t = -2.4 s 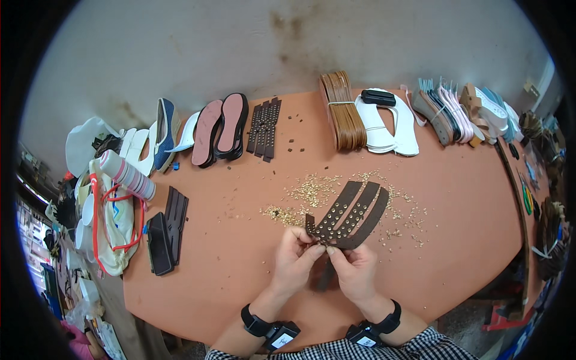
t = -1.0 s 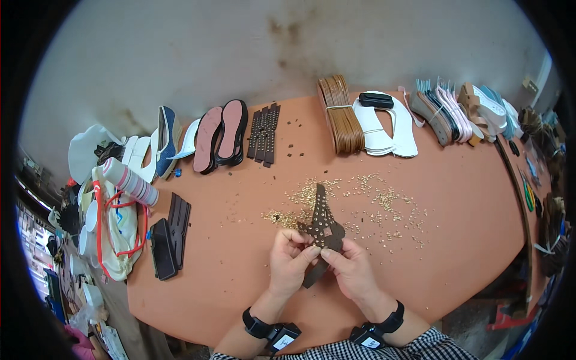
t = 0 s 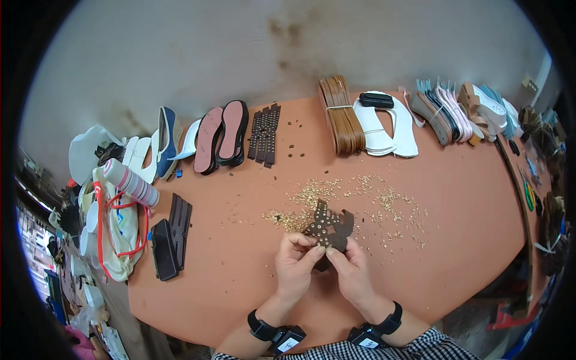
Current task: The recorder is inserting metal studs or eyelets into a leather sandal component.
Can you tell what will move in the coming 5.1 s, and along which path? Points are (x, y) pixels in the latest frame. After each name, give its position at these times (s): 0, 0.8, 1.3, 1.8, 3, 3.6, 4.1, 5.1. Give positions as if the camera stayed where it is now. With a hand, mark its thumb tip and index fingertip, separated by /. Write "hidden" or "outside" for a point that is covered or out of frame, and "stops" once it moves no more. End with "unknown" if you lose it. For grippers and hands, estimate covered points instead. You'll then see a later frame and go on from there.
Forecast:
left hand: (319, 246)/(306, 241) (311, 249)/(312, 240) (323, 256)/(320, 250) (318, 255)/(318, 248) (313, 246)/(305, 226) (278, 234)/(275, 232) (276, 227)/(272, 228) (308, 247)/(309, 243)
right hand: (331, 248)/(326, 241) (335, 239)/(331, 236) (335, 244)/(327, 240) (330, 247)/(321, 242) (327, 247)/(323, 235) (341, 242)/(339, 228) (329, 248)/(328, 238) (330, 246)/(325, 240)

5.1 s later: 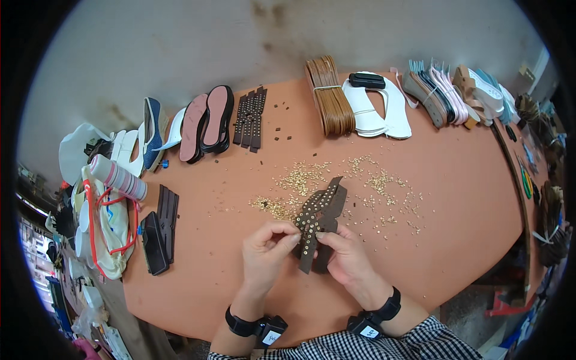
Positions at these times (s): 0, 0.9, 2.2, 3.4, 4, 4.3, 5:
brown studded leather sandal upper: (319, 222) (319, 218) (321, 218) (323, 217) (332, 216) (332, 209) (343, 216)
left hand: (296, 235)/(296, 231) (305, 239)/(303, 234) (309, 236)/(304, 235) (310, 236)/(298, 224) (311, 239)/(301, 226) (315, 237)/(305, 227) (270, 211)/(265, 211)
right hand: (320, 233)/(314, 226) (317, 233)/(315, 225) (318, 233)/(315, 228) (320, 232)/(318, 225) (321, 237)/(320, 227) (321, 234)/(321, 224) (336, 222)/(342, 210)

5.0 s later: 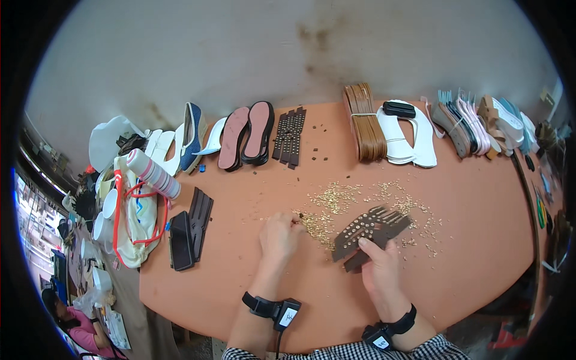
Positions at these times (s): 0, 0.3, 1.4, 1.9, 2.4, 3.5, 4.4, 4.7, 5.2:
brown studded leather sandal upper: (369, 234) (359, 235) (365, 235) (362, 236) (362, 235) (357, 240) (354, 240) stops
left hand: (300, 224)/(296, 224) (295, 222)/(290, 221) (303, 233)/(301, 232) (315, 242)/(313, 239) (309, 239)/(306, 235) (339, 261)/(333, 255) (337, 256)/(328, 240) (334, 258)/(326, 242) (334, 260)/(325, 241)
right hand: (363, 239)/(369, 228) (357, 240)/(358, 234) (359, 240)/(362, 229) (354, 242)/(354, 233) (357, 240)/(358, 232) (349, 248)/(348, 239) (345, 249)/(343, 241) (344, 250)/(343, 242) (339, 255)/(336, 245)

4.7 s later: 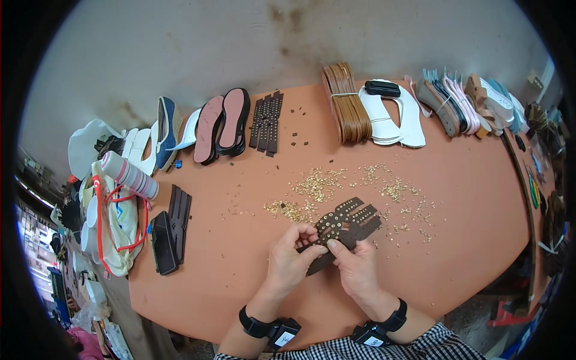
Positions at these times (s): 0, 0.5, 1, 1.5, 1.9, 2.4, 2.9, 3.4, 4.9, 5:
brown studded leather sandal upper: (340, 229) (340, 230) (337, 227) (366, 221) (355, 220) (350, 227) (355, 225) (356, 229) (351, 229) (351, 229)
left hand: (322, 249)/(313, 234) (322, 252)/(312, 232) (321, 252)/(313, 230) (288, 228)/(286, 221) (287, 222)/(284, 221) (280, 219)/(280, 218) (314, 241)/(312, 239) (328, 247)/(324, 243) (324, 242)/(314, 230) (324, 242)/(313, 229)
right hand: (333, 241)/(331, 233) (327, 247)/(323, 236) (326, 247)/(325, 234) (356, 228)/(362, 217) (347, 229)/(348, 221) (336, 237)/(338, 227) (338, 235)/(342, 227) (339, 237)/(344, 227) (334, 241)/(336, 232) (334, 242)/(335, 232)

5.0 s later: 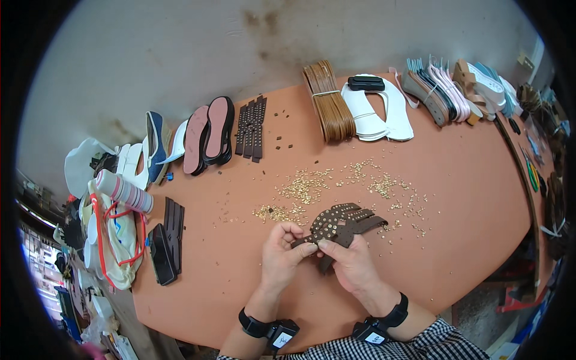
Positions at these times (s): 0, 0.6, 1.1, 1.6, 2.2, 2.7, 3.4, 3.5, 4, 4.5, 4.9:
left hand: (313, 244)/(301, 232) (313, 247)/(304, 233) (282, 230)/(279, 226) (276, 225)/(273, 225) (278, 229)/(278, 226) (286, 232)/(286, 227) (295, 244)/(290, 240) (301, 248)/(296, 245) (319, 253)/(311, 248) stops
right hand: (322, 243)/(322, 234) (325, 241)/(326, 231) (324, 241)/(327, 227) (327, 234)/(324, 227) (321, 243)/(319, 234) (330, 235)/(330, 226) (331, 236)/(330, 226) (331, 235)/(330, 227) (328, 240)/(326, 231) stops

